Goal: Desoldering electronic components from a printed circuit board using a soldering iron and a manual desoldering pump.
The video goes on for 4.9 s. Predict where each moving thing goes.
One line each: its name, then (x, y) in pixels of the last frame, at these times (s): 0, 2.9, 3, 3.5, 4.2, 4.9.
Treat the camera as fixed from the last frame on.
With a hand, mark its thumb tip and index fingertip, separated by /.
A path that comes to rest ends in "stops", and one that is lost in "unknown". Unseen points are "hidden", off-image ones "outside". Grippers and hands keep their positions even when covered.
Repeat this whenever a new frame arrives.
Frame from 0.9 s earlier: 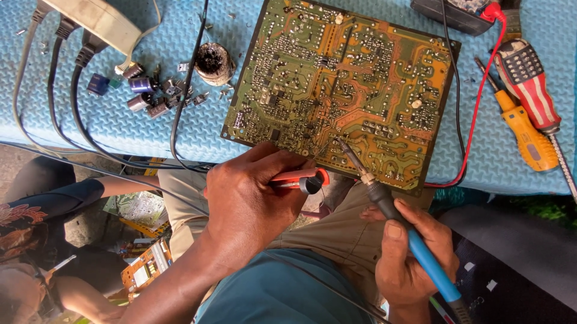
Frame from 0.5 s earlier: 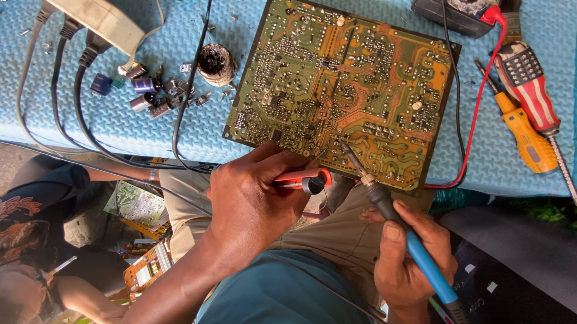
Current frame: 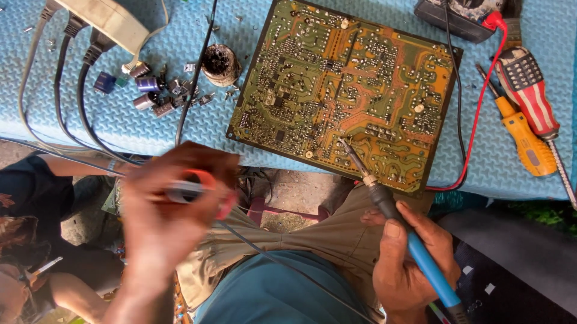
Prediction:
blue-handled soldering iron: (390, 209) (375, 210) (375, 210) (383, 209) (374, 207) (372, 204)
red and black desoldering pump: (200, 192) hidden (57, 143) (206, 168) (197, 165) (198, 159)
left hand: (234, 169)/(233, 172) (55, 101)/(68, 77) (93, 111)/(106, 91) (239, 157)/(213, 126) (234, 156)/(215, 126) (192, 156)/(216, 133)
right hand: (395, 223)/(404, 206) (374, 231)/(384, 214) (373, 231)/(383, 213) (383, 226)/(401, 208) (371, 229)/(379, 213) (366, 223)/(368, 211)

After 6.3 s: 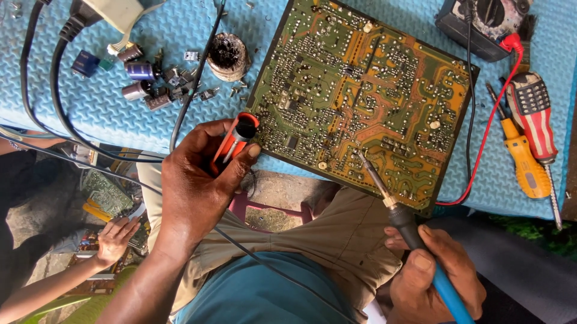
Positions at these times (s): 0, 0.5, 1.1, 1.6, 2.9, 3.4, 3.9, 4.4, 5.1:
blue-handled soldering iron: (409, 229) (409, 227) (418, 220) (417, 219) (397, 227) (399, 229) stops
left hand: (254, 150)/(241, 130) (255, 151)/(248, 123) (255, 150)/(249, 119) (255, 149)/(248, 120) (256, 151)/(249, 126) (264, 157)/(254, 132) (263, 157)/(253, 140) stops
right hand: (420, 249)/(425, 227) (423, 247)/(423, 227) (438, 232)/(434, 216) (431, 229)/(429, 219) (395, 241)/(397, 229) (401, 246)/(407, 232) (413, 246)/(411, 228) (413, 247)/(413, 228) (413, 249)/(415, 232)

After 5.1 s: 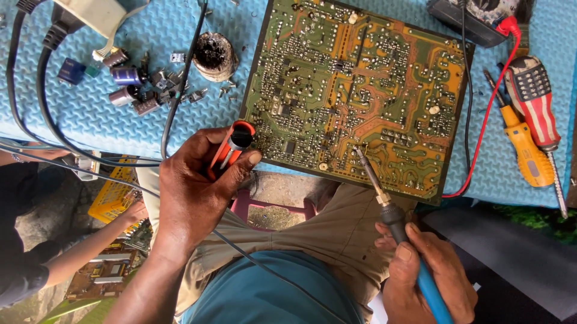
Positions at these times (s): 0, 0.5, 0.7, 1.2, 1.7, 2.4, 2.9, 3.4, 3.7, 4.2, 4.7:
blue-handled soldering iron: (397, 226) (400, 224) (403, 223) (403, 223) (403, 222) (394, 228) (389, 228) (394, 226) (390, 227) (407, 218) (399, 225)
red and black desoldering pump: (231, 151) (229, 151) (229, 148) (228, 148) (229, 150) (229, 149) (230, 148) (211, 162) (193, 176) (204, 168) (193, 190)
left hand: (255, 157)/(245, 139) (254, 156)/(244, 136) (255, 156)/(240, 146) (253, 155)/(241, 143) (254, 156)/(242, 140) (255, 156)/(242, 144) (255, 155)/(245, 143) (233, 160)/(223, 164) (174, 175)/(227, 159) (200, 174)/(228, 143) (150, 209)/(229, 210)
right hand: (409, 246)/(411, 227) (408, 237)/(405, 222) (410, 230)/(410, 214) (415, 229)/(413, 215) (411, 233)/(412, 213) (399, 242)/(400, 224) (393, 244)/(394, 227) (397, 238)/(391, 223) (389, 245)/(398, 226) (419, 225)/(408, 218) (398, 239)/(393, 224)

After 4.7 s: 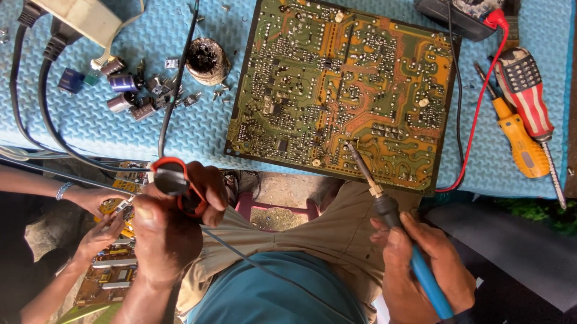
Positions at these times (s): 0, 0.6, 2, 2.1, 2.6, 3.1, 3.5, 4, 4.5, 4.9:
blue-handled soldering iron: (393, 220) (423, 244) (388, 220) (388, 221) (386, 220) (394, 219) (388, 221) (389, 222) (400, 218) (409, 212)
red and black desoldering pump: (183, 189) (196, 181) (218, 154) (222, 151) (215, 146) stops
left hand: (140, 206)/(221, 208) (218, 191)/(229, 199) (242, 157)/(233, 131) (244, 157)/(238, 131) (242, 157)/(234, 154) (242, 157)/(232, 162) (242, 156)/(219, 171) (242, 157)/(214, 174) (242, 157)/(223, 173) (241, 157)/(221, 175)
right hand: (392, 233)/(387, 219) (439, 236)/(399, 247) (392, 236)/(396, 218) (392, 235)/(390, 221) (386, 236)/(393, 221) (399, 230)/(378, 220) (395, 238)/(391, 223) (393, 237)/(390, 218) (411, 228)/(411, 215) (427, 214)/(417, 212)

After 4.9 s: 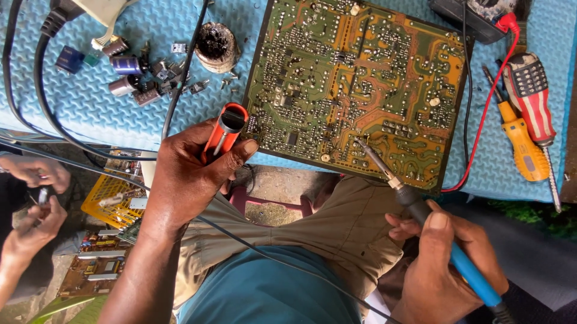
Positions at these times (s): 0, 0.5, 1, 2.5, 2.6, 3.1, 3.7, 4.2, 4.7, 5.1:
blue-handled soldering iron: (420, 210) (420, 210) (424, 208) (429, 204) (431, 205) (417, 211) (407, 214) (414, 210) stops
left hand: (252, 147)/(230, 165) (256, 147)/(247, 152) (253, 146)/(237, 159) (250, 152)/(245, 155) (250, 151)/(244, 156) (253, 146)/(238, 158) (251, 148)/(236, 163) (250, 147)/(232, 162) stops
right hand: (439, 212)/(427, 210) (429, 207)/(433, 204) (430, 210)/(412, 223) (429, 221)/(454, 208) (430, 220)/(451, 212) (424, 221)/(423, 222) (419, 219)/(421, 213) (427, 215)/(425, 211) (430, 213)/(428, 209) (428, 220)/(431, 212)

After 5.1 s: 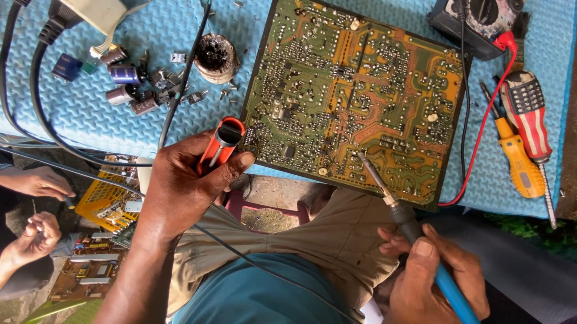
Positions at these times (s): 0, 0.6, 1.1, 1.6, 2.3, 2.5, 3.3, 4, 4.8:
red and black desoldering pump: (220, 147) (220, 147) (222, 147) (222, 147) (221, 147) (221, 147) (222, 147) (161, 192) (264, 222)
left hand: (248, 158)/(227, 176) (249, 159)/(223, 178) (250, 159)/(227, 179) (249, 159)/(219, 179) (249, 159)/(233, 173) (248, 158)/(220, 183) (249, 158)/(217, 182) (119, 218)/(213, 195) (267, 228)/(267, 237)
right hand: (426, 239)/(429, 229) (421, 239)/(429, 230) (430, 229)/(429, 228) (418, 227)/(408, 229) (420, 233)/(418, 224) (420, 235)/(422, 226) (413, 235)/(417, 225) (415, 235)/(417, 225) (408, 238)/(414, 227)

